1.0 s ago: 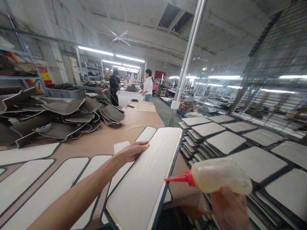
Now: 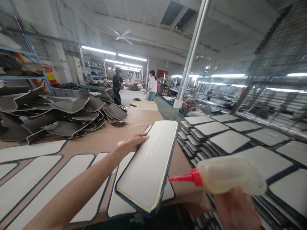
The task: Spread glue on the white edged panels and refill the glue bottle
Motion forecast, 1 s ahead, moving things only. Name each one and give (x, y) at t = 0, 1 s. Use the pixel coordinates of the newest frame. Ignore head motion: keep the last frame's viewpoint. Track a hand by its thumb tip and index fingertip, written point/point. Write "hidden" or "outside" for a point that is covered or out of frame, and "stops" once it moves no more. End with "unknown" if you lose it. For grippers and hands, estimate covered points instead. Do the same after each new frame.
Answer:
glue squeeze bottle with red nozzle: (225, 176) (216, 160)
right hand: (230, 177)/(230, 163) (219, 164)/(220, 155)

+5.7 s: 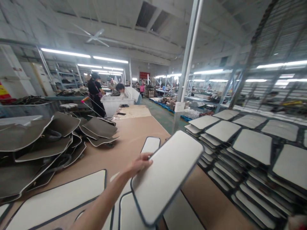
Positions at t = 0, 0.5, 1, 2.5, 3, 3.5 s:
white panel with dark edging: (166, 174) outside hidden hidden hidden hidden

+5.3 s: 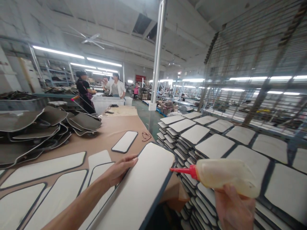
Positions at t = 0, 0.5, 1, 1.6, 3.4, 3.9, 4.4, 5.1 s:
glue squeeze bottle with red nozzle: (224, 176) (195, 168) (178, 168) (176, 173) (191, 187) (180, 190) (161, 173) (172, 173)
white panel with dark edging: (137, 190) (122, 188) (108, 192) (108, 193) hidden (132, 152) (130, 148) (140, 159)
left hand: (141, 160)/(144, 159) (127, 156)/(129, 157) (118, 153)/(116, 156) (119, 147)/(117, 150) unknown
right hand: (226, 180)/(230, 171) (197, 169)/(203, 159) (180, 169)/(183, 161) (176, 174)/(182, 159) (188, 191)/(197, 176) (177, 190)/(187, 183) (170, 174)/(165, 169) (180, 172)/(176, 167)

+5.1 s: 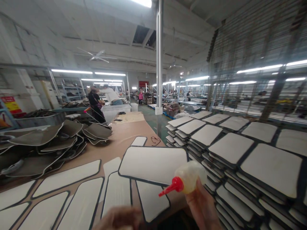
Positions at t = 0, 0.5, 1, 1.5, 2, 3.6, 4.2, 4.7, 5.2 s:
glue squeeze bottle with red nozzle: (189, 178) (192, 181) (206, 154) (202, 157) (207, 166) (203, 168) (194, 168) (193, 173) (196, 178)
white panel with dark edging: (153, 164) (139, 176) (131, 182) (121, 189) (110, 197) (130, 188) (129, 190) (130, 192) (132, 191)
right hand: (196, 177)/(191, 171) (204, 179)/(196, 174) (210, 156)/(211, 146) (205, 159)/(209, 144) (211, 167)/(214, 149) (202, 171)/(206, 168) (194, 172)/(199, 164) (194, 174)/(198, 163) (195, 182)/(201, 164)

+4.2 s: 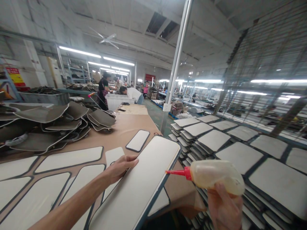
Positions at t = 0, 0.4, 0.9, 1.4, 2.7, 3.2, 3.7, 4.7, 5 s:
glue squeeze bottle with red nozzle: (213, 176) (212, 181) (214, 186) (215, 195) (212, 195) (210, 150) (204, 158) (192, 175) (182, 173)
white panel with dark edging: (139, 185) (141, 189) (144, 188) (146, 177) (137, 168) (137, 181) (138, 175) (145, 182) (146, 185)
left hand: (141, 161)/(145, 162) (144, 160)/(145, 162) (148, 155)/(146, 157) (146, 150)/(145, 152) (137, 144)/(137, 146) (138, 152)/(141, 152) (139, 149)/(139, 149) (145, 162)/(148, 155) (146, 165)/(148, 157)
right hand: (214, 180)/(220, 172) (215, 182)/(218, 170) (216, 191)/(220, 172) (221, 198)/(217, 176) (216, 197)/(210, 177) (211, 155)/(219, 144) unknown

